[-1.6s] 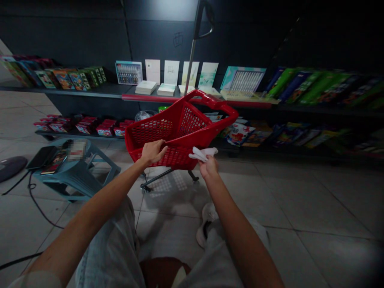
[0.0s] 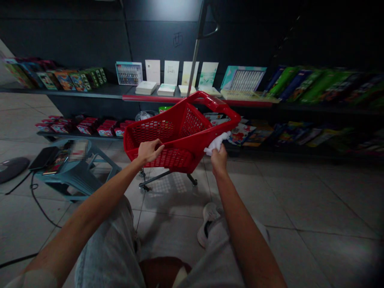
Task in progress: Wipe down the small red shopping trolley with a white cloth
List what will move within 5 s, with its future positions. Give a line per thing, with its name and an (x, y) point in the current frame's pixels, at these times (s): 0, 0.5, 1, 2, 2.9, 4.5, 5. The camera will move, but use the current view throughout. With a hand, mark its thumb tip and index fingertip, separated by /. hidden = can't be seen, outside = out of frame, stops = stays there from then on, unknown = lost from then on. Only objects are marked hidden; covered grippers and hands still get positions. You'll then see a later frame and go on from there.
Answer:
small red shopping trolley: (175, 138) (177, 139) (179, 142) (180, 143) (167, 139) (162, 138) (162, 136)
white cloth: (217, 143) (230, 142) (242, 129) (233, 137) (185, 139) (176, 133) (197, 118)
left hand: (164, 146)/(161, 146) (164, 146)/(161, 147) (163, 149)/(161, 150) (158, 148)/(158, 148) (182, 159)/(176, 141) (173, 162)/(167, 146) (168, 161)/(161, 144)
right hand: (214, 150)/(213, 142) (228, 148)/(234, 137) (227, 151)/(231, 130) (223, 146)/(217, 135) (180, 150)/(176, 141) (177, 144)/(177, 142) unknown

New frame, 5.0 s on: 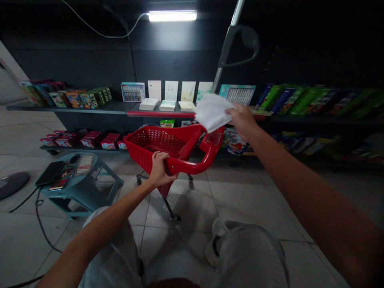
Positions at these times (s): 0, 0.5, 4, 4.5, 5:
white cloth: (201, 133) (216, 122) (201, 145) (200, 146) hidden
left hand: (176, 173)/(170, 157) (176, 173)/(169, 157) (184, 168)/(180, 153) (186, 166)/(179, 150) (187, 155)/(182, 144)

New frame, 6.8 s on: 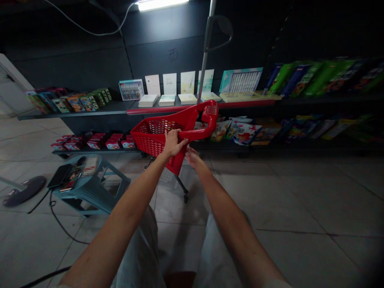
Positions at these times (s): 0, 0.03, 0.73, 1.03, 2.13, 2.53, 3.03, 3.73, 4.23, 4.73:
small red shopping trolley: (171, 137) (171, 137) (172, 135) (172, 135) (173, 139) (173, 140) (173, 141) (171, 144) (174, 144) (176, 145)
white cloth: hidden hidden hidden hidden (200, 126) (200, 125) (196, 125) (195, 125) (197, 124) (208, 124)
left hand: (186, 138)/(182, 133) (186, 138)/(182, 132) (184, 133)/(182, 131) (183, 132)/(181, 131) (175, 132)/(177, 138) (171, 134)/(174, 140) (160, 138)/(165, 143) (176, 144)/(170, 146) (175, 145)/(171, 146) (171, 144)/(166, 147)

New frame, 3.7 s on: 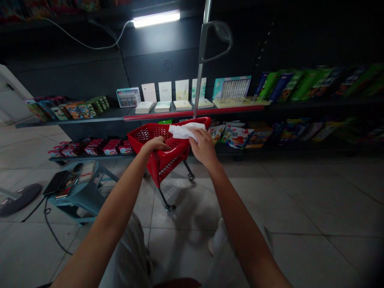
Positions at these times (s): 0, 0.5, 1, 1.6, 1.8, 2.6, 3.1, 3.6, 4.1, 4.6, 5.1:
white cloth: (187, 130) (189, 130) (199, 129) (194, 131) (187, 136) (174, 142) (179, 142) (216, 126) (171, 141) (170, 150) (199, 138)
left hand: (170, 149)/(165, 150) (169, 150)/(166, 151) (165, 149)/(161, 151) (182, 148)/(170, 149) (176, 149)/(165, 148) (152, 147)/(152, 141) (139, 139)/(144, 138) (144, 156)/(140, 142) (162, 162)/(160, 151) (151, 158)/(148, 150) (136, 154)/(131, 145)
right hand: (191, 137)/(186, 132) (194, 136)/(190, 130) (203, 133)/(200, 131) (201, 136)/(198, 135) (192, 144)/(186, 137) (182, 151)/(180, 149) (191, 148)/(185, 146) (209, 131)/(212, 123) (161, 148)/(172, 133) (177, 151)/(172, 145) (206, 144)/(207, 139)

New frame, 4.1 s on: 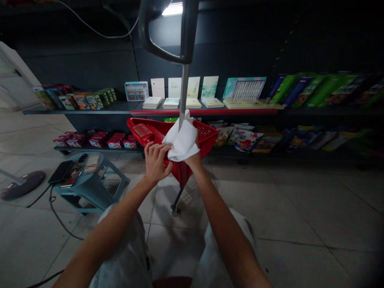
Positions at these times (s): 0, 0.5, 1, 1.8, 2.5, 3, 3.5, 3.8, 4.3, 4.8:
white cloth: (182, 139) (179, 148) (209, 138) (169, 149) (220, 144) (226, 149) (211, 150) (203, 150) (173, 150) (186, 152)
left hand: (172, 160)/(170, 148) (160, 154)/(157, 146) (145, 150)/(140, 140) (158, 158)/(161, 147) (155, 152)/(164, 142) (156, 149)/(160, 140) (138, 138)/(142, 137) (143, 137)/(150, 141) (147, 138)/(153, 141) (146, 141)/(151, 143)
right hand: (172, 145)/(184, 131) (187, 149)/(181, 143) (216, 144)/(217, 140) (179, 156)/(171, 146) (225, 154)/(225, 146) (217, 155)/(217, 153) unknown

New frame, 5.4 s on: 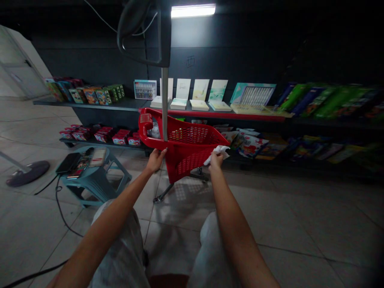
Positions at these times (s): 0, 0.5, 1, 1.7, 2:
white cloth: (206, 154) (216, 154) (187, 157) (167, 167) (168, 164)

